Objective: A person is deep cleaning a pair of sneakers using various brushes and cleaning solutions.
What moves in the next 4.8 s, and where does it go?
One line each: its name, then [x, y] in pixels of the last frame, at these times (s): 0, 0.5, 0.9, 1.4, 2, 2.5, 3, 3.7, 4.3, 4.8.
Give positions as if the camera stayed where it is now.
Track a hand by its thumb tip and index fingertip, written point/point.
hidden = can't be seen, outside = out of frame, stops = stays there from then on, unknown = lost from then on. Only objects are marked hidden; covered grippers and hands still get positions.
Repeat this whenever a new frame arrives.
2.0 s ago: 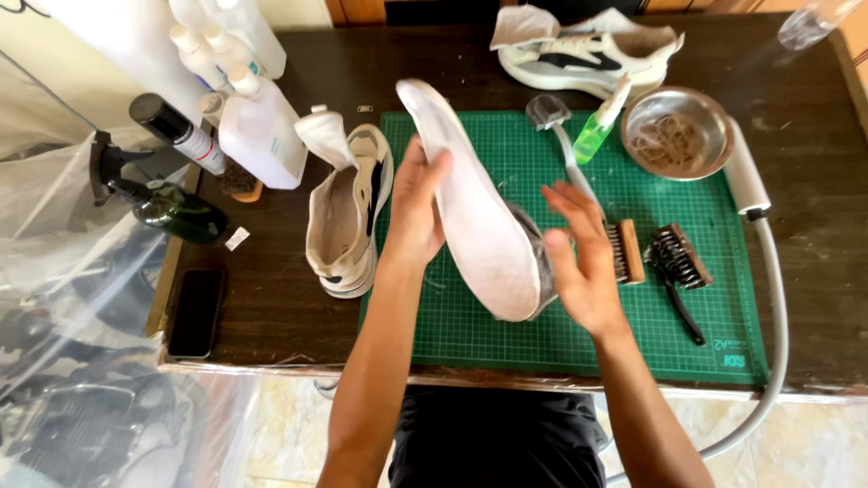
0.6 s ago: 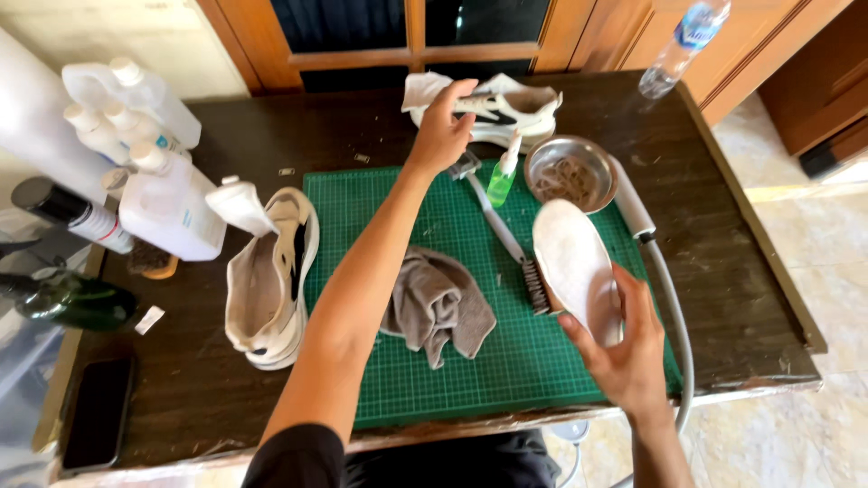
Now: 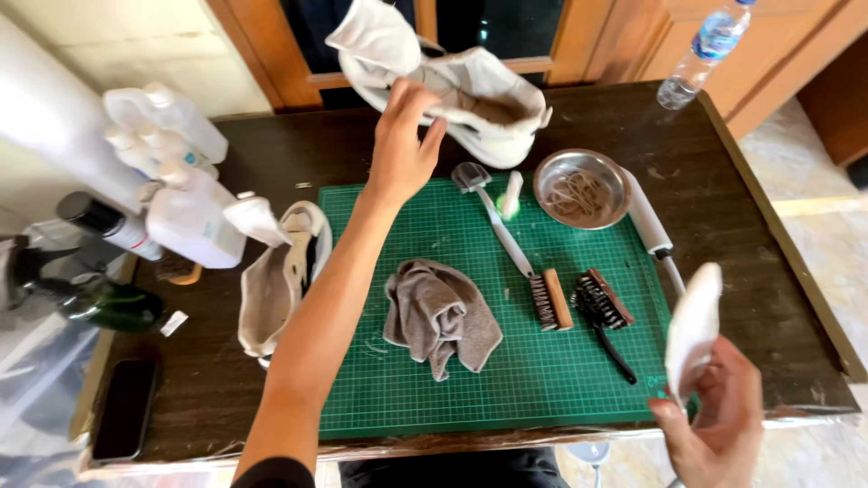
white and black sneaker: [448, 98] [372, 203] [402, 315] [382, 317] [410, 316] [397, 322] [390, 325] [395, 326] [397, 328] [403, 335]
beige insole: [693, 336] [543, 260] [499, 349] [437, 352] [437, 352] [437, 352] [430, 347] [418, 364] stops
small green spray bottle: [510, 199] [510, 199] [510, 199] [510, 199] [511, 211] [522, 213] stops
left hand: [441, 118]/[437, 112] [351, 222]/[344, 238] [413, 349]/[408, 350] [400, 366]/[392, 366] [404, 367]/[393, 367] [400, 362]/[397, 352] [386, 353]/[385, 354] [388, 373]/[392, 364] [380, 380]/[378, 370] [384, 344]/[355, 336]
right hand: [659, 405]/[708, 342] [519, 311]/[567, 276] [524, 385]/[535, 361] [418, 327]/[411, 308] [506, 207]/[513, 198] [518, 263]/[523, 242] [474, 410]/[446, 389] [442, 407]/[424, 401] [433, 402]/[415, 392] [457, 361]/[461, 334]

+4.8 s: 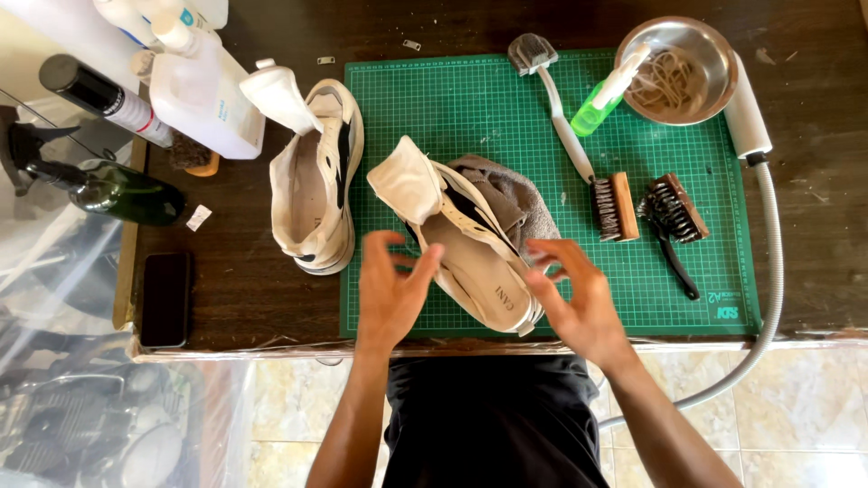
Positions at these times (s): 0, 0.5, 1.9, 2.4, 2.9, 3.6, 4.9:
white and black sneaker: [458, 241] [415, 281] [378, 210] [479, 178] outside outside [585, 1]
white and black sneaker: [316, 176] [316, 176] [316, 176] [316, 176] [316, 176] [316, 176] [232, 209]
beige insole: [477, 274] hidden hidden [502, 219] outside outside hidden
gray-brown cloth: [513, 199] [513, 199] [550, 252] [523, 260] [523, 260] [523, 260] [490, 133]
left hand: [441, 250]/[404, 240] [386, 269]/[385, 243] [384, 198]/[375, 172] [437, 203]/[447, 192] [483, 328]/[501, 296] [309, 346]/[323, 323] [263, 322]/[233, 333]
right hand: [526, 272]/[526, 243] [512, 231]/[502, 197] [500, 320]/[492, 277] [495, 279]/[560, 205] [847, 83]/outside outside [465, 160]/[471, 134]

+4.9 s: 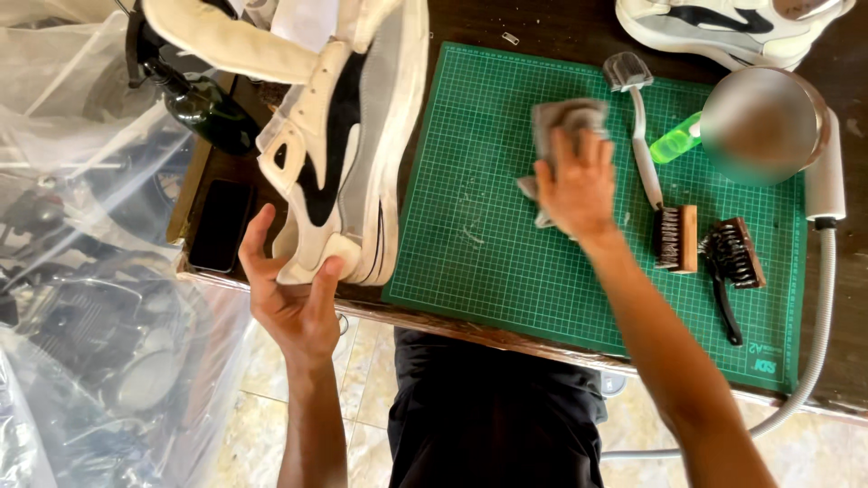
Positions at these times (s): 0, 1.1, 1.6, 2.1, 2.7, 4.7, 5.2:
white and black sneaker: [339, 142] [510, 147] [552, 213] [549, 212] [557, 208] [631, 261] [391, 169]
beige insole: [404, 149] [404, 149] [404, 149] [560, 224] [569, 213] hidden [627, 238]
gray-brown cloth: [564, 138] [313, 180] [395, 204] stops
left hand: [338, 257]/[308, 260] [439, 282]/[406, 273] [547, 297]/[526, 274] [407, 205]/[384, 185] [495, 232]/[493, 215] [591, 320]/[575, 217] [451, 239]/[406, 150]
right hand: [540, 157]/[552, 132] [473, 259]/[455, 240] [595, 284]/[598, 261] [539, 263]/[549, 255] [532, 242]/[560, 238] unknown

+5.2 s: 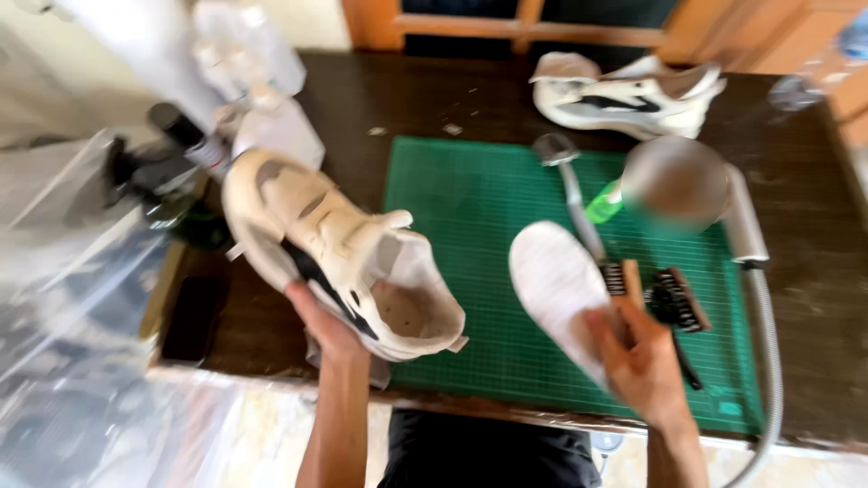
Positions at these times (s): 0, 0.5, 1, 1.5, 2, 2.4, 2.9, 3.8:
white and black sneaker: [346, 258] [384, 267] [538, 277] [492, 251] [533, 277] [540, 271] [489, 291] [507, 274]
beige insole: [567, 298] [448, 193] stops
left hand: [404, 316]/[361, 238] [432, 322]/[385, 231] [521, 345]/[474, 238] [478, 264]/[447, 225] [475, 235]/[476, 216] [465, 216]/[464, 191] [433, 224]/[497, 212] [514, 276]/[509, 250]
right hand: [589, 318]/[596, 330] [495, 204]/[512, 151] [547, 307]/[540, 271] [513, 340]/[512, 321] [549, 368]/[548, 345] [557, 360]/[558, 339] [566, 371]/[564, 299] [483, 361]/[536, 323]

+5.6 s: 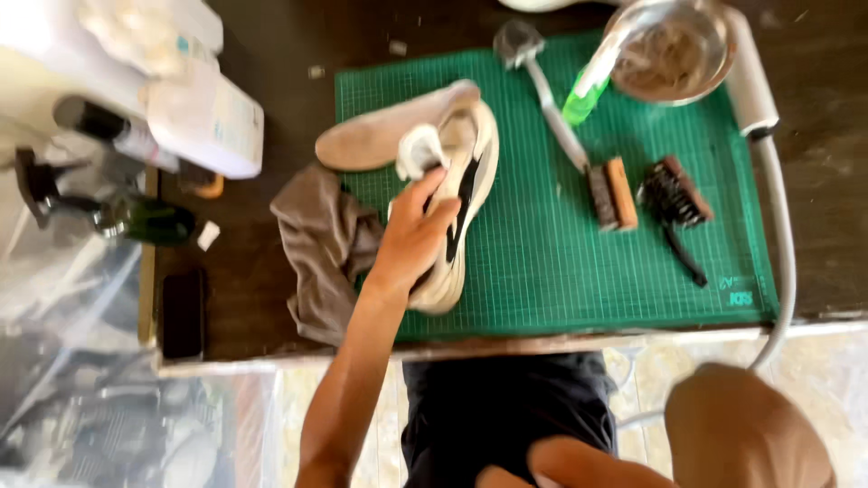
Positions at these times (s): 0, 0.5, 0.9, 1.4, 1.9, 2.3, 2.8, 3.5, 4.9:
white and black sneaker: [452, 203] [458, 203] [457, 216] [481, 218] [456, 228] [462, 236] [454, 238] [398, 189] [393, 214]
small green spray bottle: [591, 85] [591, 85] [591, 85] [591, 85] [591, 85] [591, 85] [591, 85] [577, 234] [631, 91]
black-bristled wooden scrub brush: [677, 191] [672, 184] [705, 162] [659, 46] [657, 43] [715, 110] [657, 175] stops
left hand: [453, 205]/[448, 175] [464, 213]/[479, 196] [519, 219]/[501, 206] [477, 212]/[482, 208] [431, 207]/[419, 206] [442, 187]/[428, 185] [507, 151]/[452, 127] [391, 152]/[381, 88] [369, 200]/[355, 150]
right hand: [496, 451]/[486, 400] [651, 192]/[680, 178] [679, 164]/[707, 142] [659, 66]/[660, 28] [665, 60]/[668, 18] [681, 127]/[719, 94] [654, 138]/[694, 100] [545, 211]/[511, 171] [631, 11]/[613, 14]

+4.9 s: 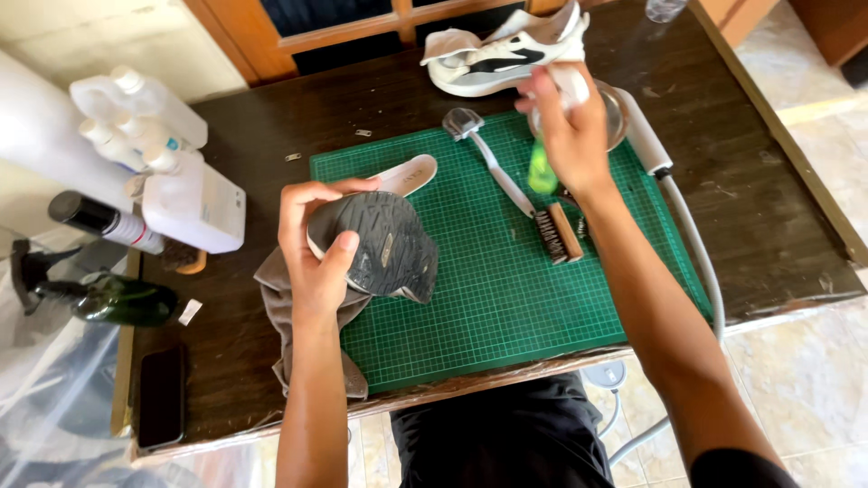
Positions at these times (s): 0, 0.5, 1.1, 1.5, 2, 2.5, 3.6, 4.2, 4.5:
white and black sneaker: [373, 244] [379, 240] [378, 244] [389, 234] [379, 232] [390, 219] [391, 235] [360, 219] [371, 207]
small green spray bottle: [549, 142] [511, 130] stops
black-bristled wooden scrub brush: [582, 204] [582, 204] [600, 189] [625, 148] [510, 167] [403, 261] [381, 198] [380, 255] [399, 261]
left hand: [354, 231]/[339, 198] [375, 259]/[355, 196] [362, 241]/[339, 202] [368, 238]/[352, 201] [333, 234]/[355, 187] [339, 205]/[393, 181] [333, 192]/[385, 164] [328, 194]/[359, 165] [361, 203]/[365, 159]
right hand: [535, 88]/[524, 90] [515, 98]/[552, 52] [598, 208]/[608, 189] [611, 155]/[638, 122] [514, 183]/[517, 151] [412, 274]/[416, 252] [390, 235]/[388, 200] [381, 274]/[381, 236] [397, 278]/[400, 245]

